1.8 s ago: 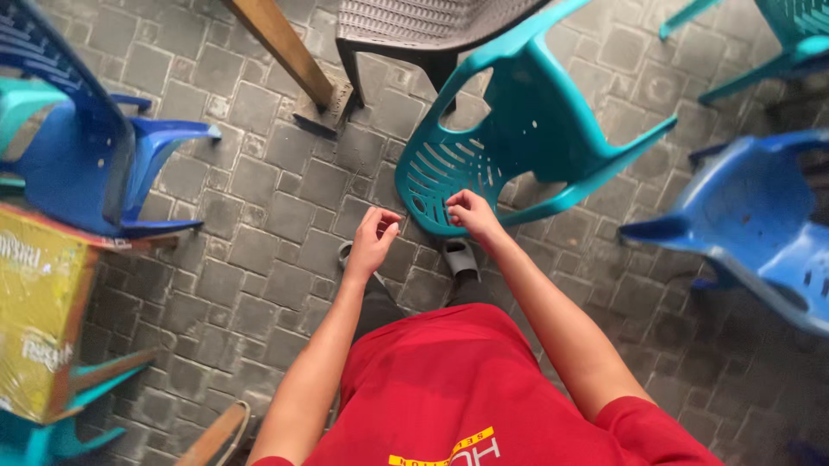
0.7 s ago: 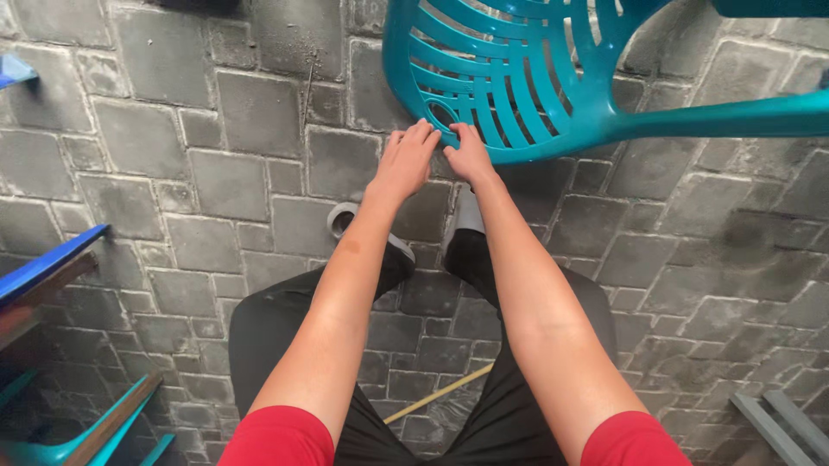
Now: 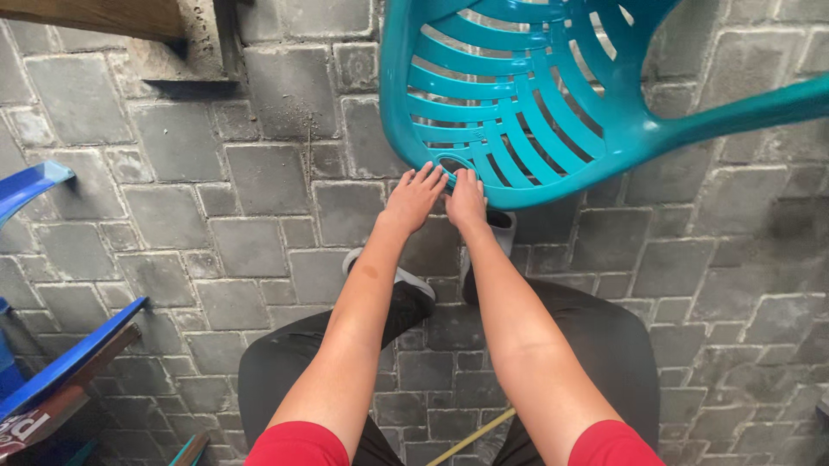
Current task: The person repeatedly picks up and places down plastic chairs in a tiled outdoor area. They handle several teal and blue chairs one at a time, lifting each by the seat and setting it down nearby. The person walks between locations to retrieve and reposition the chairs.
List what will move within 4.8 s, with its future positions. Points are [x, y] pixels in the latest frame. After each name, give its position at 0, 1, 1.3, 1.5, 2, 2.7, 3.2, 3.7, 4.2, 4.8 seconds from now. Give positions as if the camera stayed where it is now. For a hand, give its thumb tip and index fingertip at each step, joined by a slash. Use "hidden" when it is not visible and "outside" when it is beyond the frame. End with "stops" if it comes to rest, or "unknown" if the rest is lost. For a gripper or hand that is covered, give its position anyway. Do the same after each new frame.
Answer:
teal plastic armchair: [551, 71] outside hidden hidden hidden hidden hidden outside outside outside
left hand: [439, 192]/[464, 155] [725, 382]/[827, 360] [808, 369]/outside [756, 411]/outside [745, 412]/outside outside outside/[799, 227] outside/[745, 270] outside outside
right hand: [437, 193]/[452, 167] [709, 405]/[766, 322] outside outside outside outside outside outside outside outside

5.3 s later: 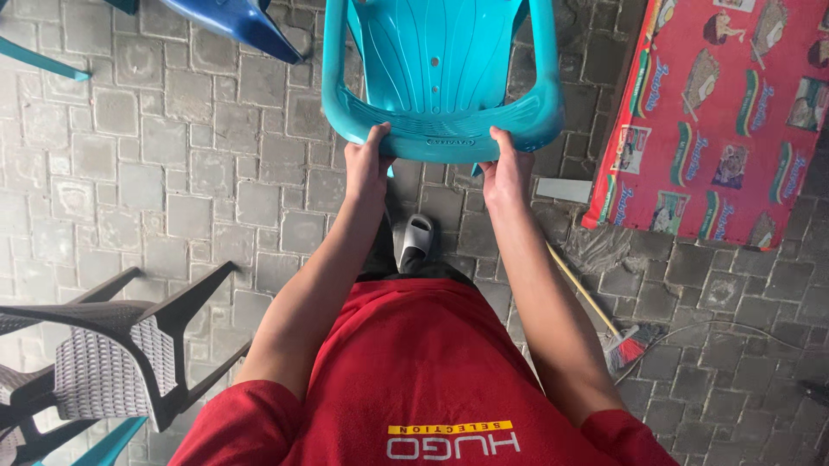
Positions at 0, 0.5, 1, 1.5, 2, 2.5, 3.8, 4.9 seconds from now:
teal plastic armchair: [438, 88] outside outside outside outside outside outside outside
left hand: [385, 124]/[383, 126] [375, 15]/[375, 18] outside outside outside outside outside outside
right hand: [496, 131]/[503, 122] [491, 33]/[501, 25] outside outside outside outside outside outside

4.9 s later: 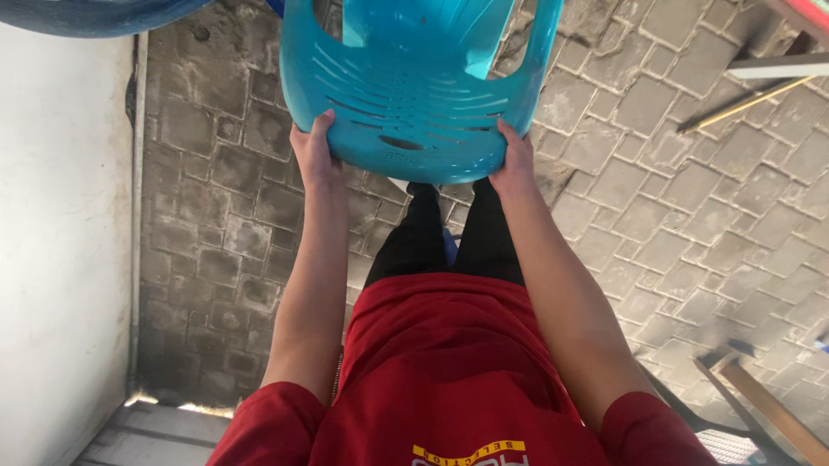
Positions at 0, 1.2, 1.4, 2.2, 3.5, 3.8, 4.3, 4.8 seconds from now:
teal plastic armchair: [414, 71] [564, 84] stops
left hand: [328, 113]/[316, 98] [307, 107]/[282, 84] [377, 122]/[362, 94] [632, 197]/[645, 186] [722, 306]/[722, 319] [645, 315]/[641, 326] [556, 348]/[551, 352] [441, 350]/[449, 352]
right hand: [501, 113]/[504, 101] [389, 109]/[387, 94] [412, 119]/[411, 111] [685, 185]/[675, 212] [707, 336]/[694, 333] [603, 351]/[595, 339] [463, 369]/[462, 369] [380, 364]/[372, 374]

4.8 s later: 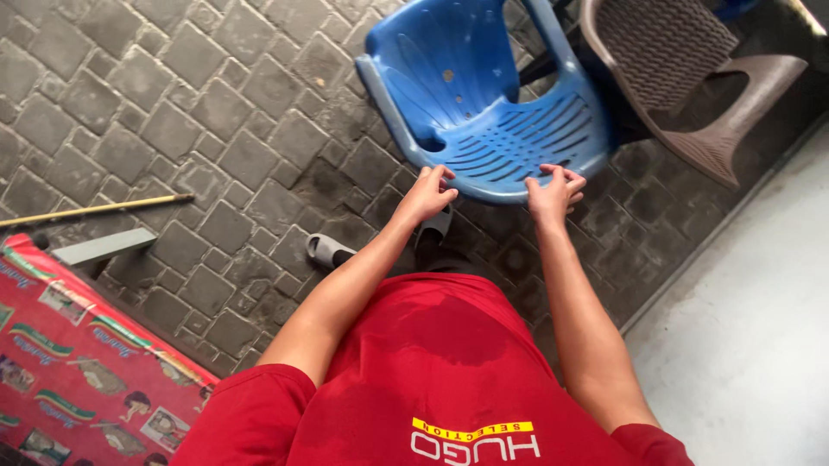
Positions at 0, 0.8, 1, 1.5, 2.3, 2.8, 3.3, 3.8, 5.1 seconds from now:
blue plastic armchair: [486, 106] [484, 118] [482, 112] [472, 109] [333, 110] [188, 174] [150, 249] [143, 275] [118, 259]
left hand: [456, 192]/[451, 174] [475, 191]/[440, 186] [465, 173]/[442, 184] [449, 158]/[426, 163] [302, 160]/[296, 165] [199, 240]/[199, 239] [207, 285]/[214, 291] [215, 293]/[230, 301] [233, 260]/[258, 277]
right hand: [528, 182]/[543, 170] [537, 181]/[544, 171] [525, 175]/[536, 162] [535, 149]/[527, 146] [372, 107]/[375, 95] [197, 154]/[193, 139] [124, 211]/[124, 210] [125, 233]/[129, 236] [166, 227]/[188, 226]

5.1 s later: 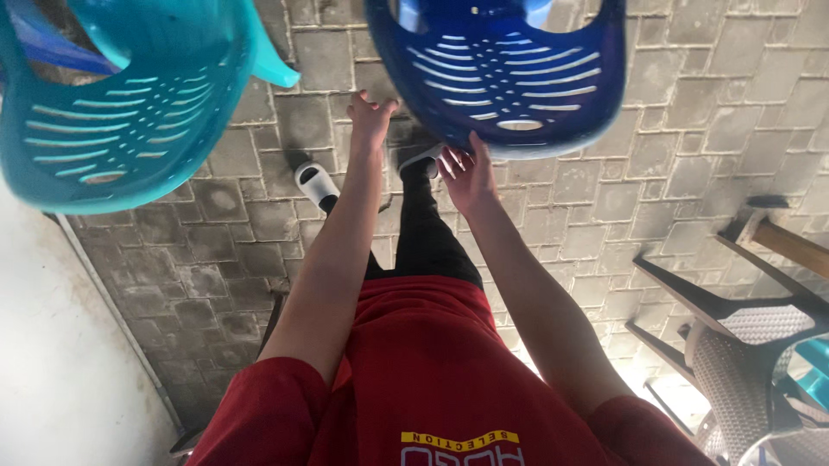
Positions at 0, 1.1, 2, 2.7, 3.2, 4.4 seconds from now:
teal plastic armchair: [143, 78] [221, 87] [232, 89] [290, 130] [285, 133] [356, 223]
blue plastic armchair: [499, 52] outside stops
left hand: [399, 96]/[364, 83] [170, 114]/[178, 108] [205, 159]/[191, 146] [205, 179]/[193, 169] [224, 182]/[201, 162] [279, 187]/[279, 153]
right hand: [474, 123]/[457, 131] [247, 77]/[265, 83] [294, 114]/[304, 104] [347, 173]/[346, 164] [373, 167]/[366, 156] [389, 297]/[392, 293]

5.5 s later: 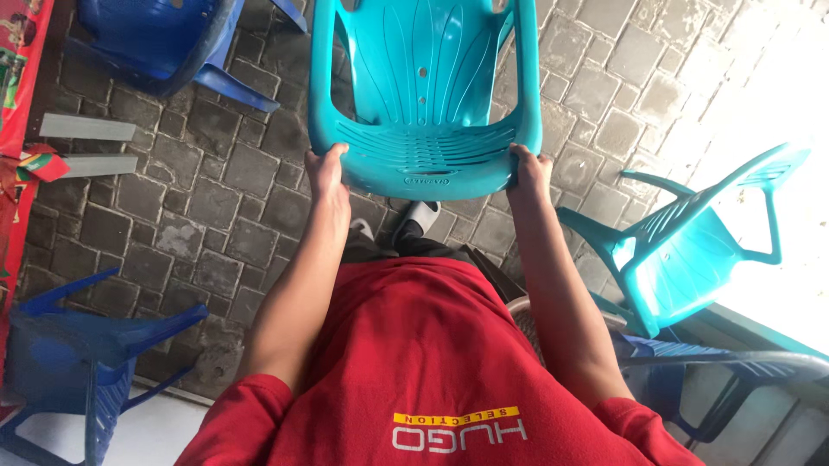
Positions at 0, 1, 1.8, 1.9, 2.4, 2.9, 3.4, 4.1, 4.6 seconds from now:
teal plastic armchair: [425, 104] outside outside outside outside outside outside outside outside
left hand: [345, 146]/[327, 137] outside outside outside outside outside outside outside outside
right hand: [512, 138]/[511, 141] outside outside outside outside outside outside outside outside

